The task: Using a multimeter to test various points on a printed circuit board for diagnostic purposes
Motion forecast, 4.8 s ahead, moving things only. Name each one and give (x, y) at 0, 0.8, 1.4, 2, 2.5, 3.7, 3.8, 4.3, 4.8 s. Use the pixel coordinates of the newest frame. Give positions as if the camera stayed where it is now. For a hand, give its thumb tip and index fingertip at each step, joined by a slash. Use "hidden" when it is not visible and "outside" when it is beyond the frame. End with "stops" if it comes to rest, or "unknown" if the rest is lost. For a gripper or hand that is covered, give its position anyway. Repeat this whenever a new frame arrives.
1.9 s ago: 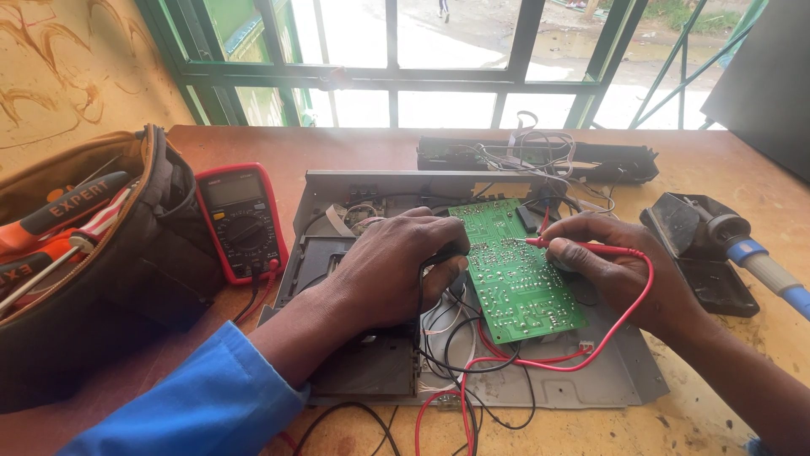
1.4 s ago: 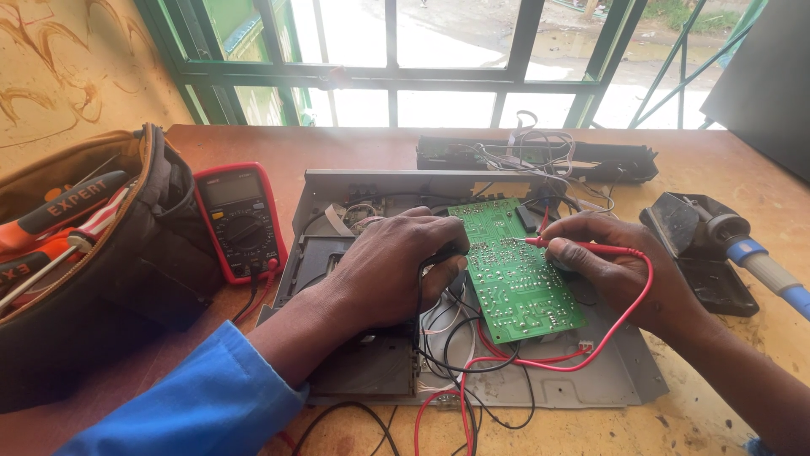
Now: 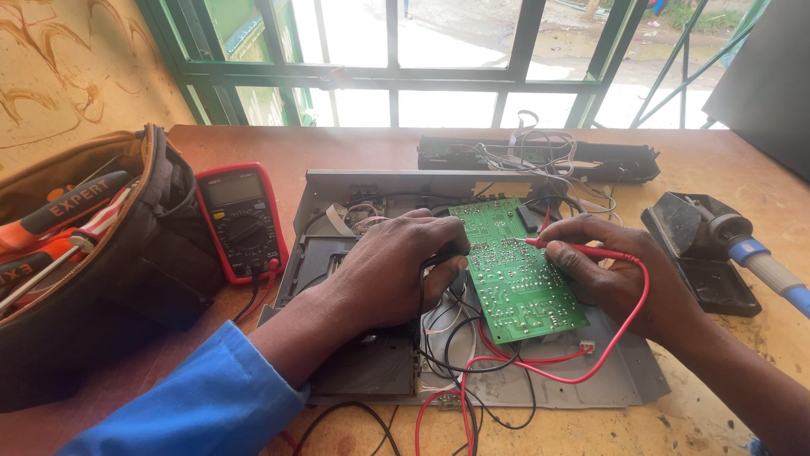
left hand: (456, 266)/(454, 260) (466, 268)/(448, 260) (469, 272)/(449, 264) (472, 273)/(451, 264) stops

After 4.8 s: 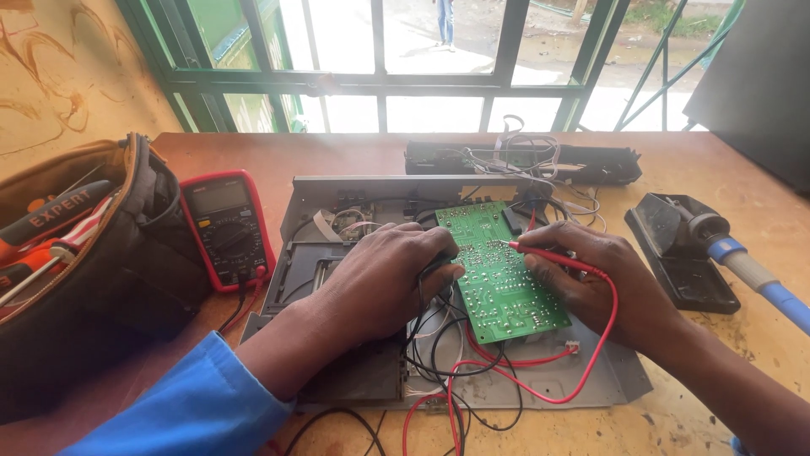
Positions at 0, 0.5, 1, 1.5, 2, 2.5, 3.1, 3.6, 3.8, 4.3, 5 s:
red multimeter probe: (554, 257) (551, 263) (558, 257) (562, 244) (562, 232) (564, 235) (564, 236) stops
left hand: (460, 271)/(439, 267) (461, 273)/(441, 266) (461, 273)/(443, 266) (458, 269)/(451, 263) (455, 266)/(450, 260) (452, 278)/(446, 262) (450, 277)/(454, 256) (450, 278)/(453, 259) (450, 276)/(451, 257) (450, 279)/(451, 262) (451, 271)/(453, 254)
right hand: (526, 263)/(517, 248) (526, 267)/(517, 251) (530, 261)/(518, 252) (524, 248)/(519, 237) (520, 238)/(511, 242) stops

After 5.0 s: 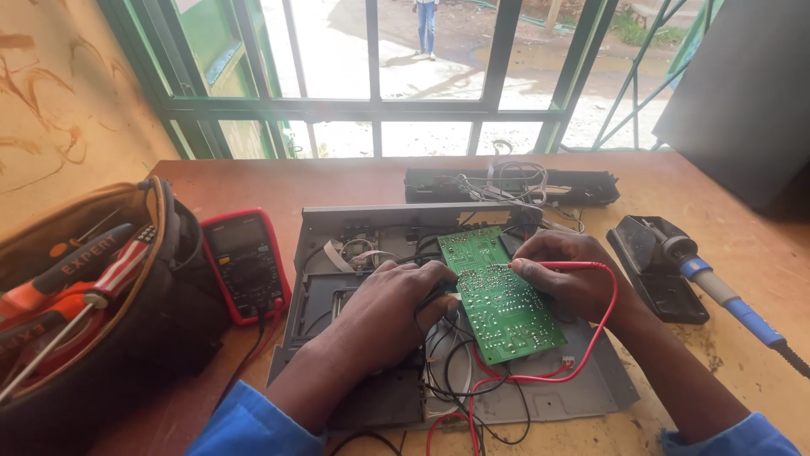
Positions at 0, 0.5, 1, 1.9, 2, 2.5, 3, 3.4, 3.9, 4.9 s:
red multimeter probe: (554, 265) (559, 266) (558, 272) (553, 275) (556, 277) (557, 280) (554, 277) (556, 278) (551, 273) (551, 284)
left hand: (457, 298)/(456, 280) (460, 299)/(456, 287) (456, 302)/(455, 289) (452, 308)/(452, 288) (452, 307)/(452, 289) (454, 306)/(454, 289) (455, 311)/(452, 290) (453, 305)/(453, 289) (455, 310)/(455, 291) (457, 300)/(442, 294)
right hand: (517, 263)/(514, 260) (515, 265)/(514, 271) (517, 269)/(516, 274) (515, 272)/(516, 276) (516, 273)/(516, 277) (520, 276)/(519, 277) (516, 273)/(523, 276) (526, 277)/(522, 277) (529, 271)/(518, 273) (528, 286)/(518, 279)

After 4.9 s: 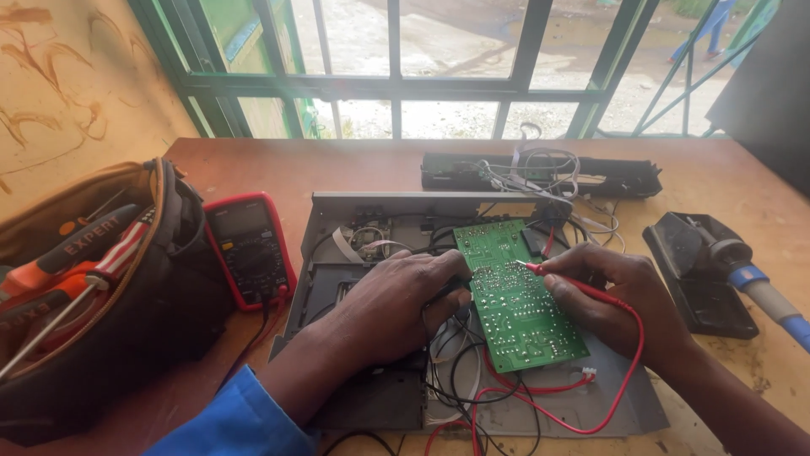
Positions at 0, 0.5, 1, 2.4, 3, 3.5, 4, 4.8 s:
left hand: (468, 298)/(452, 290) (466, 301)/(474, 278) (465, 301)/(462, 290) (465, 310)/(463, 283) stops

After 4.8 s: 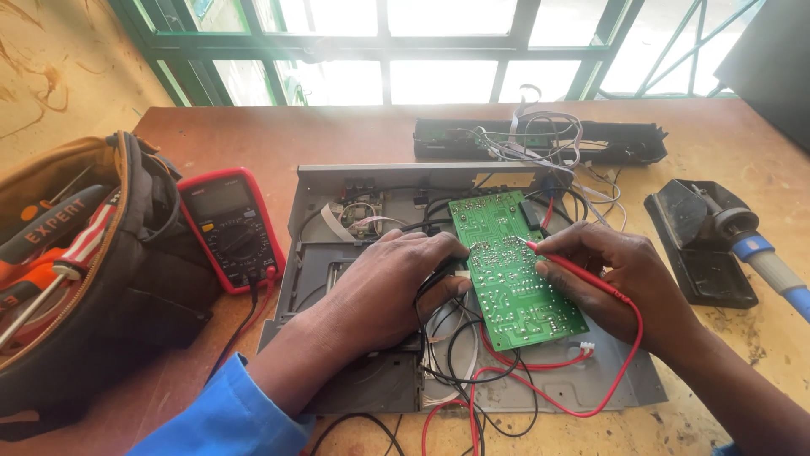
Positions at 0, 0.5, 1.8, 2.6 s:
red multimeter probe: (575, 270) (584, 262) (568, 259) (583, 240)
black multimeter probe: (440, 271) (448, 271) (462, 290) (450, 259)
left hand: (472, 282)/(463, 260) (474, 279)/(469, 263) (489, 297)/(487, 282) (465, 255)/(466, 236)
right hand: (540, 272)/(538, 256) (546, 260)/(547, 249) (540, 269)/(524, 258) (544, 263)/(543, 233)

